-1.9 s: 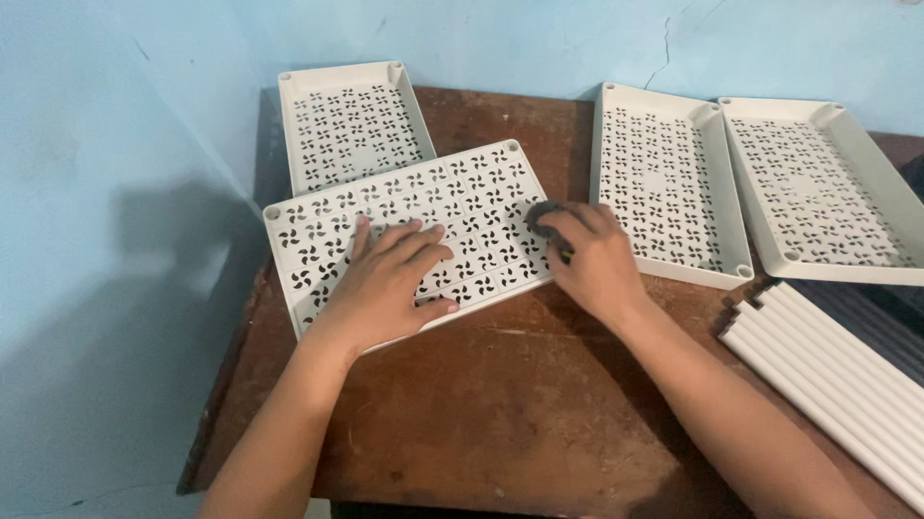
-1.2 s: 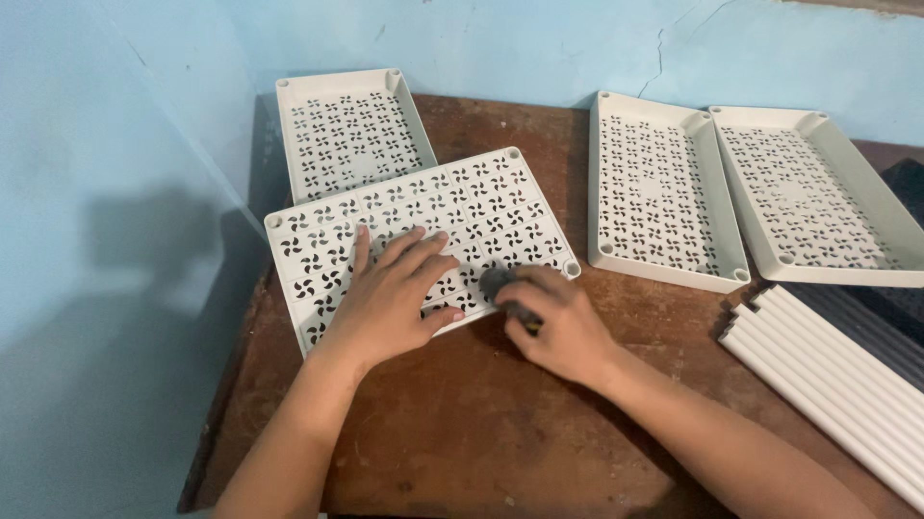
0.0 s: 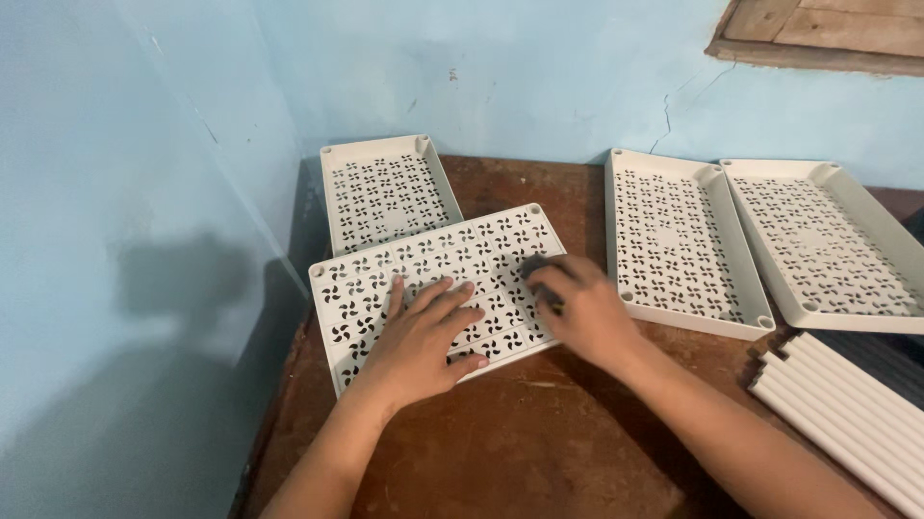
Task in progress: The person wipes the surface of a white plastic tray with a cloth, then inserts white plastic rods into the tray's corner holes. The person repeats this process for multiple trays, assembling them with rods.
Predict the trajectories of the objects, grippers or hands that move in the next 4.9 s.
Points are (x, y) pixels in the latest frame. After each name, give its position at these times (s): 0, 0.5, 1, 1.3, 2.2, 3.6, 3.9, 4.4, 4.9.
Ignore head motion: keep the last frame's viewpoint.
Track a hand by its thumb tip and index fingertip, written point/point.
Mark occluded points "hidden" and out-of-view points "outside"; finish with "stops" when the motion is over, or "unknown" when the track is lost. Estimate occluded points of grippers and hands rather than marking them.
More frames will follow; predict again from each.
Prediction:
white perforated plastic tray: (448, 296) (447, 293) (449, 308) (456, 304) (442, 303) (533, 251) (616, 270) (590, 295) (581, 299)
dark gray cloth: (536, 271) (565, 230) (442, 277) (536, 224) (511, 250) (680, 265) (752, 301) (763, 346) (633, 277)
left hand: (483, 366)/(481, 314) (467, 359)/(458, 302) (449, 342)/(421, 251) (455, 341)/(425, 254) (389, 301)/(341, 249) (396, 263)/(356, 204) (465, 295)/(449, 266) (465, 331)/(465, 316) (418, 334)/(440, 328)
right hand: (539, 296)/(529, 280) (568, 257)/(565, 234) (459, 318)/(447, 297) (538, 251)/(530, 228) (516, 280)/(506, 259) (666, 283)/(702, 221) (738, 302)/(755, 264) (740, 354)/(730, 301) (635, 301)/(632, 256)

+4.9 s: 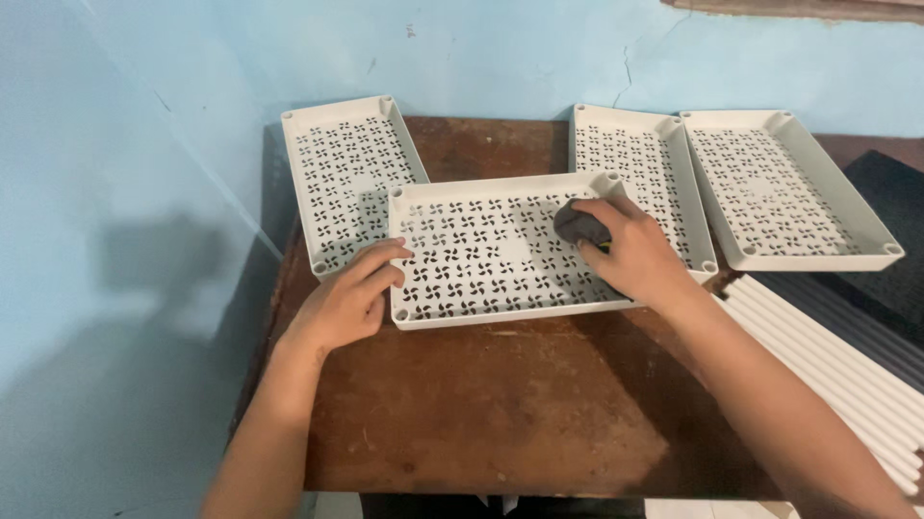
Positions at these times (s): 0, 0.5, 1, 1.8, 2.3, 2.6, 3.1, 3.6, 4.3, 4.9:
dark gray cloth: (579, 225) (471, 265) (421, 274) (421, 289) (427, 305) (460, 206) (466, 256) (440, 319) (445, 312) (584, 232)
left hand: (375, 292)/(396, 284) (412, 320)/(414, 276) (425, 337)/(398, 239) (420, 327)/(397, 245) (418, 330)/(395, 244) (423, 332)/(396, 247) (422, 323)/(398, 237) (420, 339)/(391, 229) (427, 332)/(407, 245) (441, 335)/(449, 284)
right hand: (581, 248)/(577, 204) (490, 284)/(469, 260) (444, 304)/(422, 279) (451, 307)/(424, 287) (446, 324)/(427, 300) (465, 240)/(462, 213) (493, 273)/(475, 256) (478, 326)/(446, 323) (478, 331)/(447, 319) (608, 261)/(591, 232)

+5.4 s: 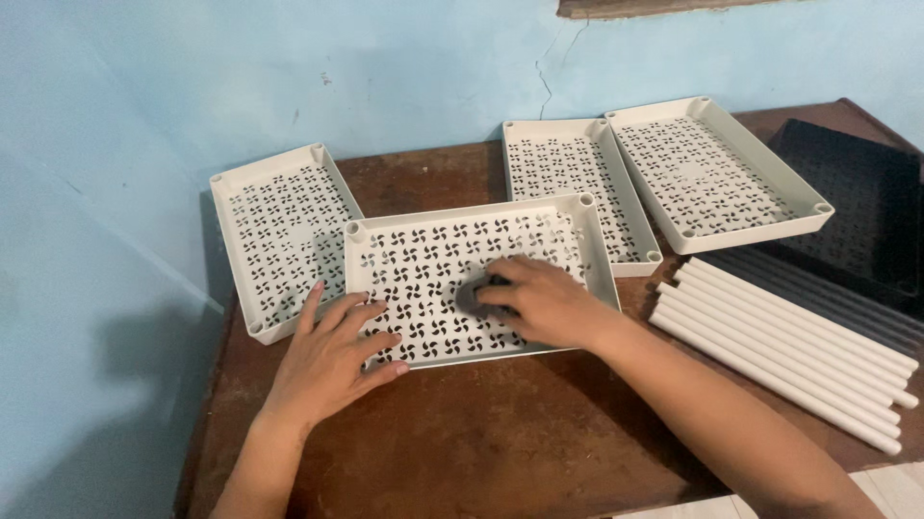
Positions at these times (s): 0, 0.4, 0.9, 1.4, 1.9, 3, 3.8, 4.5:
white perforated plastic tray: (474, 285) (488, 286) (493, 282) (494, 285) (496, 289) (503, 291) (485, 314) (488, 314)
dark gray cloth: (478, 296) (496, 267) (552, 219) (555, 219) (541, 248) (521, 245) (470, 311) (411, 250)
left hand: (403, 368)/(393, 342) (454, 354)/(442, 329) (477, 353)/(468, 291) (471, 343)/(468, 292) (461, 331)/(456, 298) (464, 334)/(455, 291) (385, 278)/(348, 239) (358, 288)/(352, 230)
right hand: (495, 320)/(482, 297) (505, 302)/(499, 270) (555, 252)/(552, 221) (567, 247)/(561, 219) (555, 277)/(543, 248) (531, 277)/(524, 251) (493, 339)/(477, 313) (444, 269)/(415, 262)

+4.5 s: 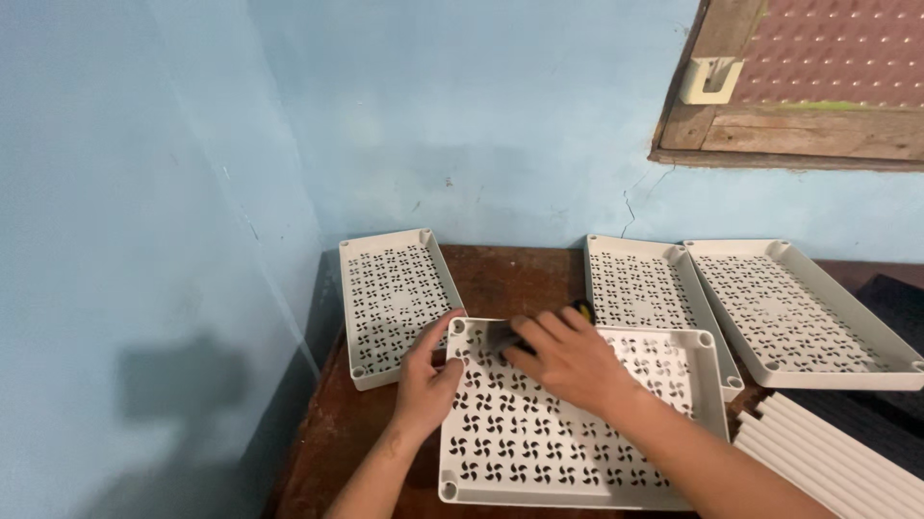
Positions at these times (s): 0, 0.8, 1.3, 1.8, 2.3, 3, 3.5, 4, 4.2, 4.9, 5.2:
white perforated plastic tray: (575, 411) (541, 380) (532, 384) (538, 383) (530, 372) (544, 360) (542, 362) (538, 365) stops
dark gray cloth: (508, 336) (450, 317) (543, 317) (482, 319) (495, 324) (441, 342) (471, 384) (509, 412) (527, 414) (558, 412) (541, 348)
left hand: (455, 363)/(461, 310) (421, 345)/(428, 289) (420, 348)/(426, 291) (416, 351)/(423, 295) (416, 357)/(424, 297) (412, 322)/(425, 295) (422, 333)/(424, 306) (416, 327)/(419, 309) stops
right hand: (536, 360)/(510, 348) (476, 334)/(457, 326) (569, 339)/(549, 329) (509, 338)/(496, 329) (498, 343)/(499, 327) (459, 375)/(443, 351) (499, 396)/(487, 389) (540, 433)/(522, 423) (550, 435)/(535, 425) (586, 432)/(567, 426) (567, 372)/(551, 366)

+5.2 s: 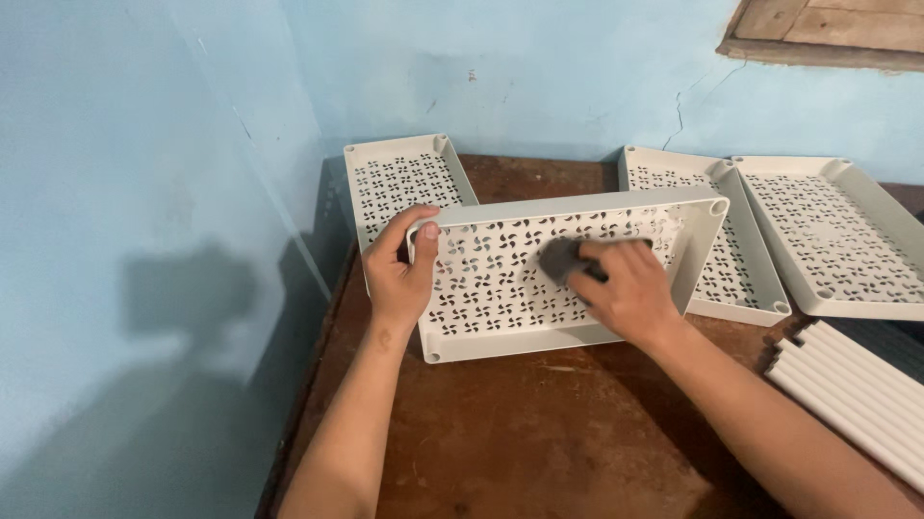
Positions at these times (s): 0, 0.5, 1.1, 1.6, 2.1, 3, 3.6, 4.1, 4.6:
dark gray cloth: (563, 259) (581, 268) (618, 242) (589, 257) (568, 273) (510, 303) (508, 314) (548, 323) (523, 321)
left hand: (433, 225)/(433, 213) (437, 227)/(432, 211) (439, 235)/(432, 216) (427, 238)/(460, 215) (435, 241)/(457, 213) (447, 233)/(459, 216) (441, 233)/(455, 214) (445, 231)/(459, 216) (449, 233)/(459, 221)
right hand: (588, 286)/(573, 279) (597, 292)/(596, 279) (625, 278)/(625, 258) (607, 288)/(604, 269) (595, 300)/(583, 281) (535, 327)/(521, 312) (537, 332)/(519, 319) (580, 337)/(559, 324) (543, 342)/(526, 328)

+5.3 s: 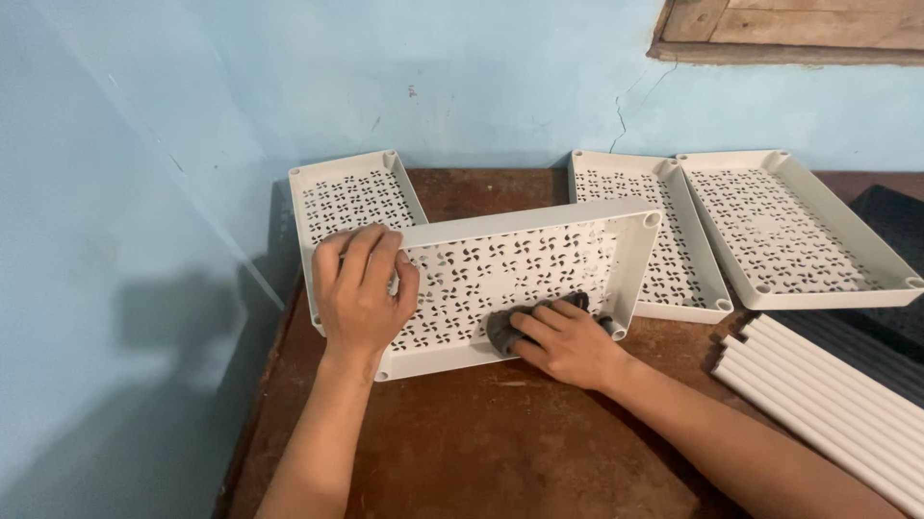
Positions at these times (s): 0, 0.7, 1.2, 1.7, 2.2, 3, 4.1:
dark gray cloth: (507, 329) (586, 234) (416, 268) (528, 314) (453, 301) (416, 290) (407, 320)
left hand: (398, 252)/(397, 234) (391, 258)/(403, 233) (390, 262)/(406, 232) (387, 261)/(405, 232) (382, 261)/(403, 229) (368, 268)/(394, 242) (360, 285)/(366, 244)
right hand: (533, 348)/(516, 337) (593, 255)/(593, 241) (438, 290)/(428, 272) (551, 328)/(539, 315) (476, 323)/(467, 309) (444, 302)/(436, 292) (439, 343)/(416, 322)

